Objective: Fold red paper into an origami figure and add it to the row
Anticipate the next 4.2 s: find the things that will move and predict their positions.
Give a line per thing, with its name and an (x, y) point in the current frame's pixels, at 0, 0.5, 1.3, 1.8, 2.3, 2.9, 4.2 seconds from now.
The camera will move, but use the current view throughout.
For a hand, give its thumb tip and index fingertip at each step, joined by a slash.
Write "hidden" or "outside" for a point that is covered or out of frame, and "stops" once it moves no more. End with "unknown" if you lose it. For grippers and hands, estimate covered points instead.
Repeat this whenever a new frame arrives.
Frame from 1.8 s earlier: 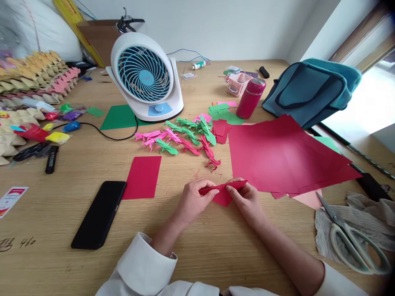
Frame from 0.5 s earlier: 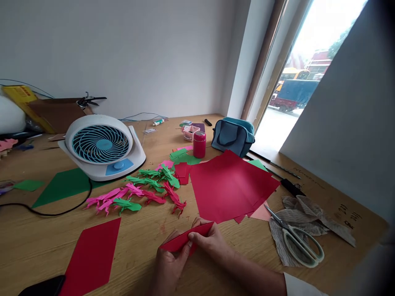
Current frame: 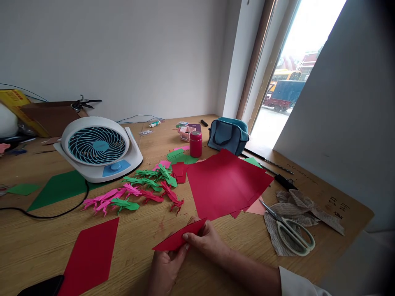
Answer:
small folded red origami paper: (180, 238) (183, 232) (180, 247) (176, 254) (180, 254) (185, 250) (186, 249)
left hand: (191, 241)/(191, 236) (186, 245)/(182, 240) (176, 244)/(176, 249) (169, 243)/(174, 247) (171, 242)/(177, 243) (174, 257)/(182, 250) (174, 259)/(182, 245)
right hand: (185, 236)/(185, 235) (187, 228)/(185, 227) (177, 252)/(187, 251) (180, 244)/(180, 241) (188, 241)/(183, 237) (190, 236)/(186, 229) (192, 232)/(193, 225)

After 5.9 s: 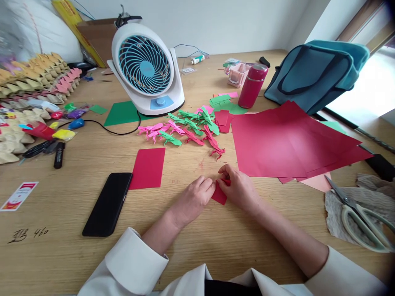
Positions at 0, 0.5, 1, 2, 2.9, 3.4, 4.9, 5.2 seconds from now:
left hand: (210, 192)/(215, 187) (210, 192)/(215, 186) (210, 192)/(217, 183) (212, 192)/(220, 185) (213, 197)/(220, 186) (213, 196)/(221, 187) (211, 202)/(222, 188) (210, 202)/(222, 188)
right hand: (222, 181)/(220, 175) (224, 187)/(218, 187) (225, 196)/(218, 193) (232, 198)/(219, 193) (232, 200)/(223, 199) (232, 200)/(223, 200) (234, 201)/(228, 201) (234, 203)/(226, 202)

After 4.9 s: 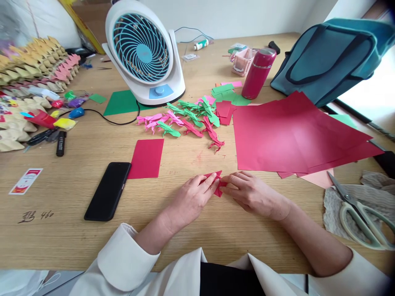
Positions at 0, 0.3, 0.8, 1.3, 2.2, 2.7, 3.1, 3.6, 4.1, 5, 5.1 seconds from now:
left hand: (207, 194)/(219, 180) (206, 194)/(219, 180) (209, 194)/(219, 180) (208, 193)/(219, 180) (206, 194)/(219, 182) (209, 195)/(220, 185) (207, 201)/(222, 194) (207, 190)/(218, 184) (215, 183)/(209, 176) (209, 183)/(211, 173) (210, 183)/(212, 178)
right hand: (229, 194)/(223, 193) (229, 195)/(221, 194) (230, 195)/(222, 195) (226, 193)/(220, 192) (239, 196)/(226, 193) (237, 193)/(221, 184) (236, 196)/(220, 190) (231, 199)/(221, 194) (232, 197)/(219, 193) (232, 196)/(222, 196) (232, 196)/(222, 196)

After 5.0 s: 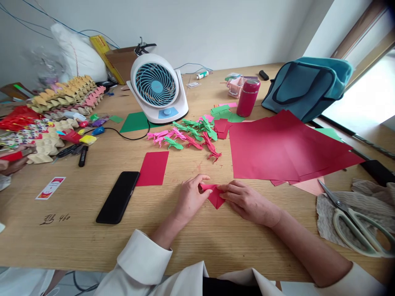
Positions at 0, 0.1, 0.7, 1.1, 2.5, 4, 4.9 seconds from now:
left hand: (208, 190)/(210, 181) (209, 190)/(211, 186) (210, 187)/(211, 190) (210, 185)/(212, 188) (210, 184)/(211, 189) (213, 197)/(221, 191) (208, 201)/(220, 195)

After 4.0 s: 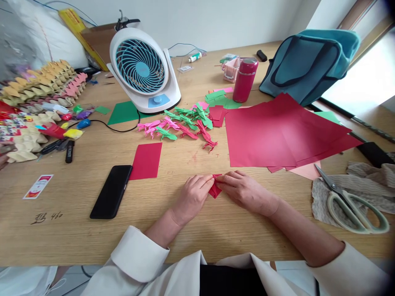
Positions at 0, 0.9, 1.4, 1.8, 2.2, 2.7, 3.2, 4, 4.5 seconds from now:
left hand: (209, 187)/(217, 181) (204, 191)/(216, 184) (204, 191)/(217, 184) (203, 191)/(216, 183) (205, 188)/(214, 180) (208, 187)/(214, 177) (208, 189)/(214, 178) (205, 200)/(212, 184) (202, 200)/(208, 185)
right hand: (224, 191)/(215, 187) (226, 190)/(215, 185) (226, 192)/(215, 188) (224, 198)/(213, 192) (223, 199)/(211, 192) (222, 198)/(213, 192) (222, 198)/(215, 195) (223, 199)/(215, 196) (223, 200)/(212, 193)

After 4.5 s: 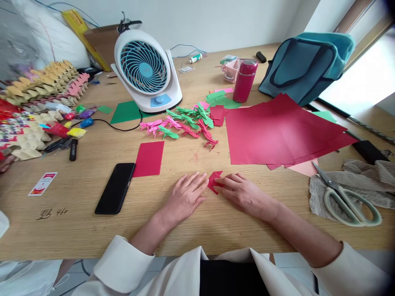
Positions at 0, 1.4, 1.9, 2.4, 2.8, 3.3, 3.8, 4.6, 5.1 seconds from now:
small folded red origami paper: (214, 182) (217, 177) (213, 176) (212, 173) (213, 167) (213, 164) (213, 163) (209, 172) (214, 177)
left hand: (203, 195)/(210, 182) (216, 164)/(213, 168) (213, 164)/(209, 170) (209, 161)/(205, 168) (211, 160)/(207, 169) (207, 159)/(201, 170) (207, 159)/(197, 171) (208, 161)/(204, 168) (216, 167)/(211, 173)
right hand: (224, 196)/(213, 189) (214, 172)/(220, 174) (209, 172)/(214, 175) (209, 179)/(215, 183) (209, 177)/(216, 181) (211, 176)/(214, 179) (211, 175)/(220, 180) (213, 171)/(218, 175) (216, 167)/(218, 169)

